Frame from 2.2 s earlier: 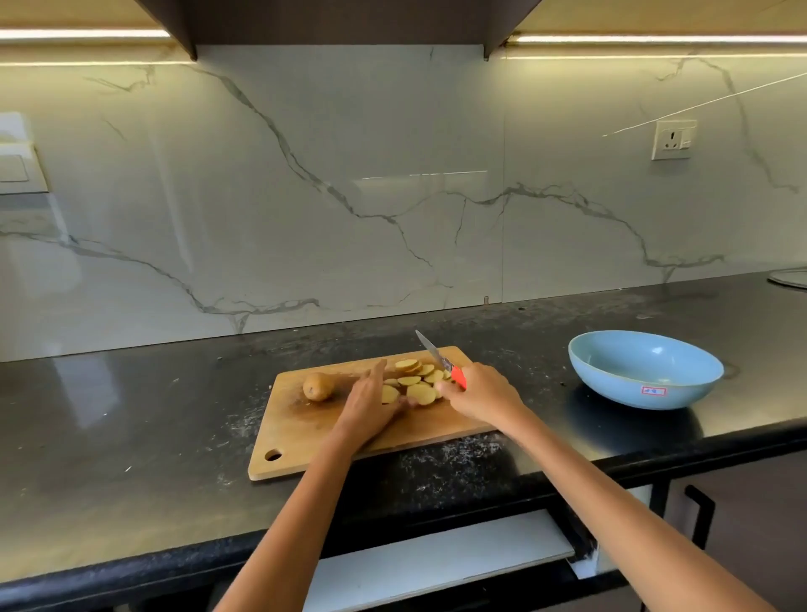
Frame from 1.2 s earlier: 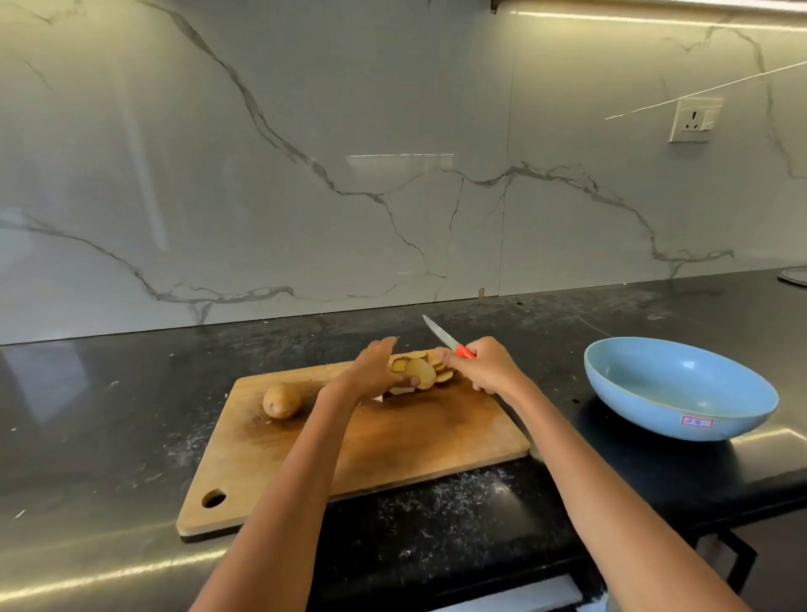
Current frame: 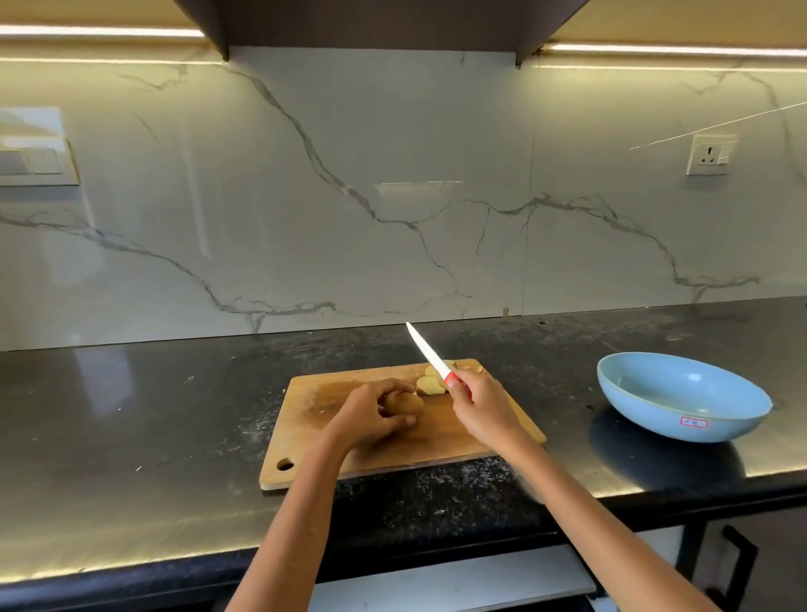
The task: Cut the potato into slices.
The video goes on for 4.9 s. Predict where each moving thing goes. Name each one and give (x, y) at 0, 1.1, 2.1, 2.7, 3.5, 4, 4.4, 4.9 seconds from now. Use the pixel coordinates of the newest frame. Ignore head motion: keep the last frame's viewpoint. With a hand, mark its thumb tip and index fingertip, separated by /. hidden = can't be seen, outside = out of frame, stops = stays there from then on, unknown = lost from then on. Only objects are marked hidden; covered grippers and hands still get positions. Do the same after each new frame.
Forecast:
red-handled knife: (443, 370) (411, 406) (411, 429) (431, 418) (407, 399) (398, 401) (409, 423) (452, 404)
potato: (403, 405) (381, 409) stops
left hand: (416, 420)/(415, 389) (397, 413)/(393, 405) (396, 409)/(391, 402) (395, 410)/(392, 400) (393, 415)/(384, 386) (392, 413)/(390, 392) (395, 413)/(391, 397) (391, 406)/(386, 391)
right hand: (448, 376)/(446, 394) (417, 416)/(420, 428) (433, 451)/(428, 450) (453, 434)/(449, 446) (420, 420)/(420, 404) (419, 428)/(416, 420) (429, 446)/(427, 450) (470, 420)/(470, 438)

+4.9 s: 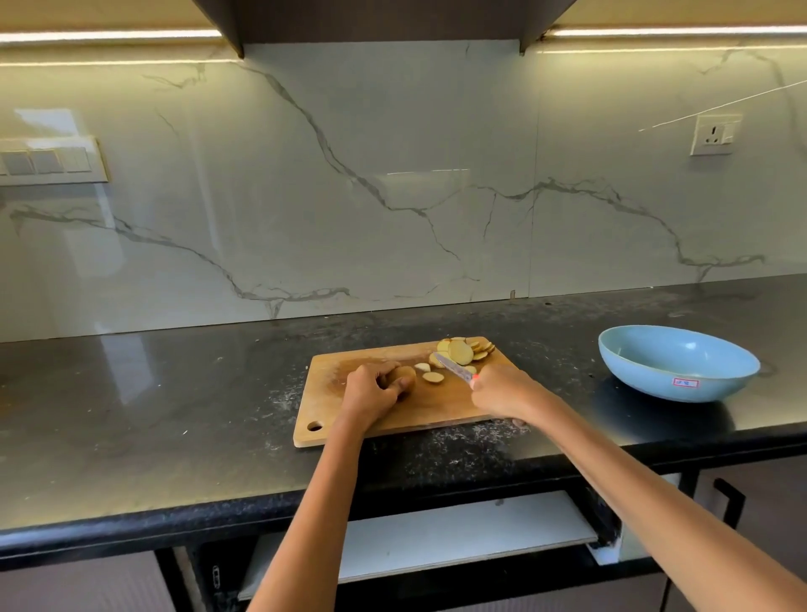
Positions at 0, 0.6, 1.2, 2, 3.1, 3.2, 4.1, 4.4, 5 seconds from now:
red-handled knife: (463, 372) (427, 376) (414, 372) (457, 369) (419, 378) (420, 377) (418, 398) (457, 389) (418, 376)
right hand: (479, 386)/(480, 402) (443, 389)/(443, 389) (426, 394)/(429, 371) (477, 383)/(476, 393) (436, 402)/(434, 412) (433, 404)/(431, 412) (442, 420)/(438, 420) (476, 403)/(476, 410) (434, 395)/(431, 402)

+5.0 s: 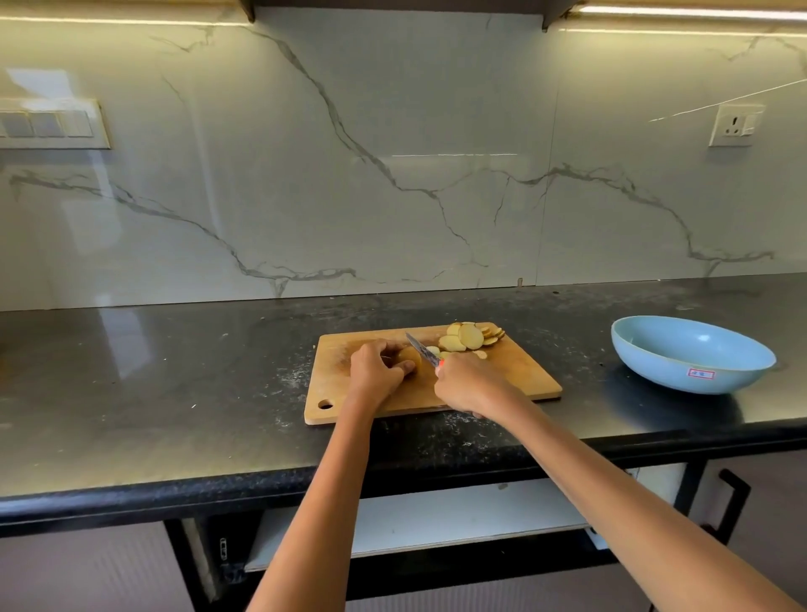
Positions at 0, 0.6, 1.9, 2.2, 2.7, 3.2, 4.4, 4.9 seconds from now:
red-handled knife: (431, 358) (421, 352) (456, 356) (424, 358) (427, 361) (418, 358) (466, 370) (432, 351)
right hand: (448, 377)/(442, 385) (429, 378)/(431, 378) (473, 374)/(471, 389) (441, 375)/(437, 384) (446, 382)/(440, 391) (432, 379)/(431, 374) (487, 382)/(486, 398) (448, 365)/(447, 374)

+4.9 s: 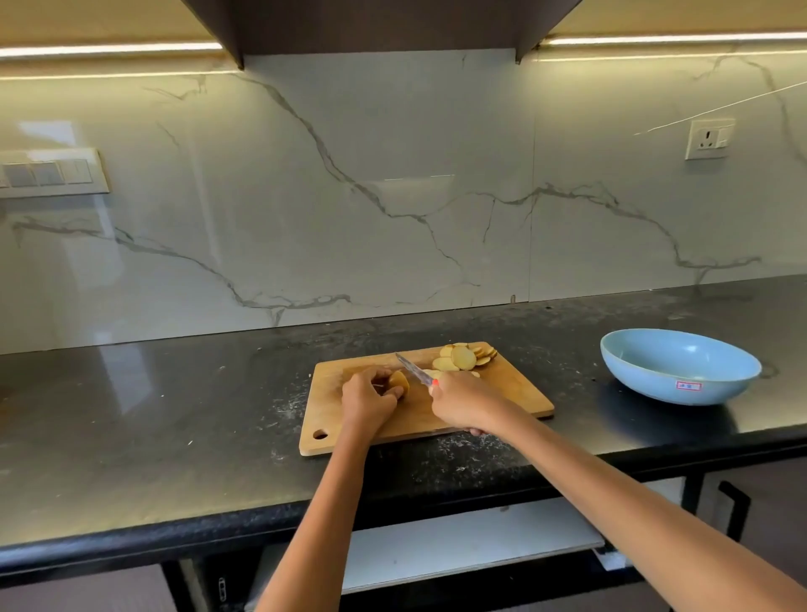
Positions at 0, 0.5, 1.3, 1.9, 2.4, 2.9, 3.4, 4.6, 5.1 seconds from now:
red-handled knife: (424, 376) (409, 379) (420, 398) (454, 387) (442, 384) (417, 396) (406, 398) (414, 393) (402, 396)
potato: (396, 382) (396, 386) (395, 381) (397, 380) (399, 380) (375, 391) stops
left hand: (401, 387)/(391, 370) (398, 389)/(389, 371) (398, 384)/(390, 369) (407, 392)/(395, 365) (412, 389)/(409, 364) (388, 404)/(375, 376) stops
right hand: (439, 389)/(439, 397) (422, 398)/(423, 402) (450, 422)/(442, 429) (474, 398)/(472, 404) (462, 397)/(461, 406) (432, 409)/(435, 420) (425, 421)/(421, 406) (433, 407)/(431, 402) (424, 417)/(417, 408)

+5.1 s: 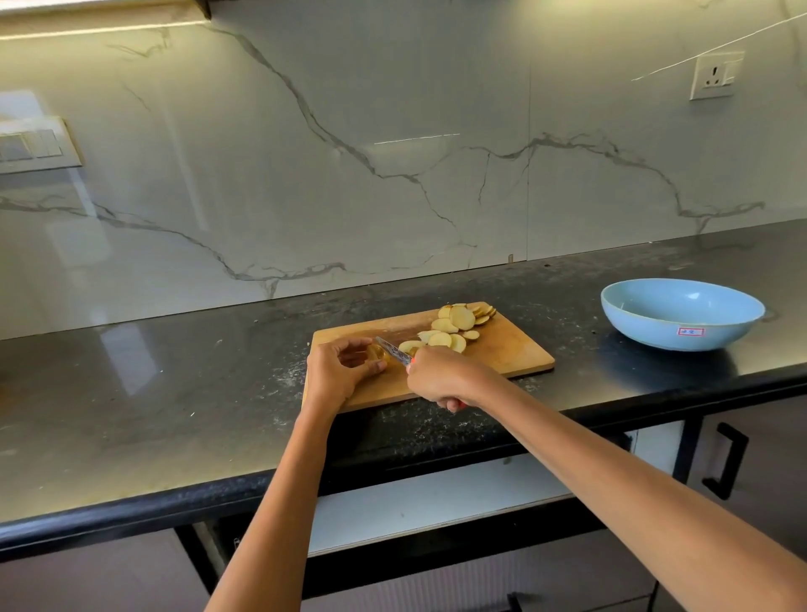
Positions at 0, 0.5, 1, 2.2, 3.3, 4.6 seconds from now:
red-handled knife: (401, 357) (399, 358) (423, 376) (383, 347) (420, 345) (383, 350)
right hand: (424, 377)/(417, 368) (415, 374)/(410, 386) (447, 385)/(448, 396) (402, 368)/(397, 371) (431, 356)/(432, 345) (401, 369)/(395, 366)

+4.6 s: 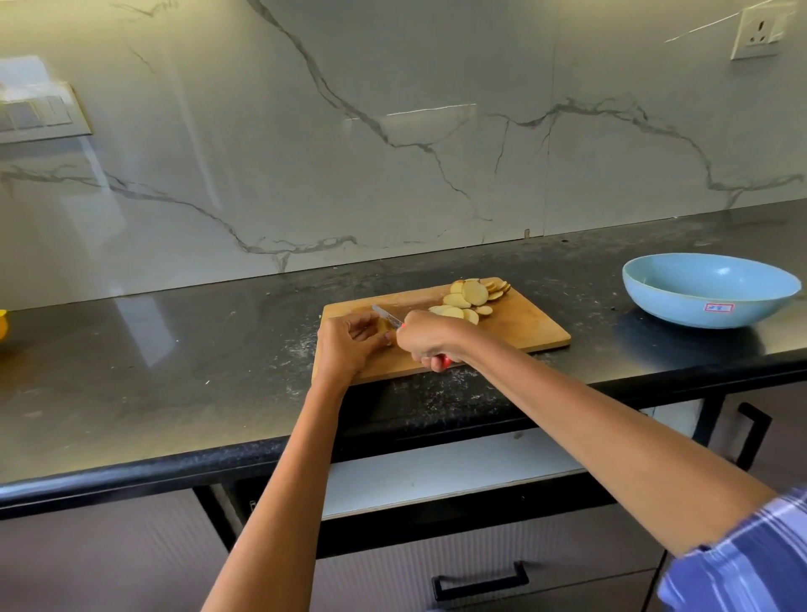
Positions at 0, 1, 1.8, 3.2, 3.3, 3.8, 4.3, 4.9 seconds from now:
red-handled knife: (395, 322) (422, 349) (404, 327) (399, 321) (393, 318) (399, 326) stops
left hand: (390, 334)/(380, 316) (387, 331)/(370, 314) (392, 336)/(375, 309) (391, 335)/(377, 312) (390, 335)/(379, 313) (394, 336)/(383, 317) (373, 328)/(380, 322) (377, 343)/(373, 319)
right hand: (413, 341)/(407, 339) (444, 362)/(449, 371) (423, 349)/(414, 336) (413, 338)/(406, 334) (409, 336)/(407, 340) (413, 342)/(407, 336) (416, 339)/(405, 331) (416, 341)/(411, 346)

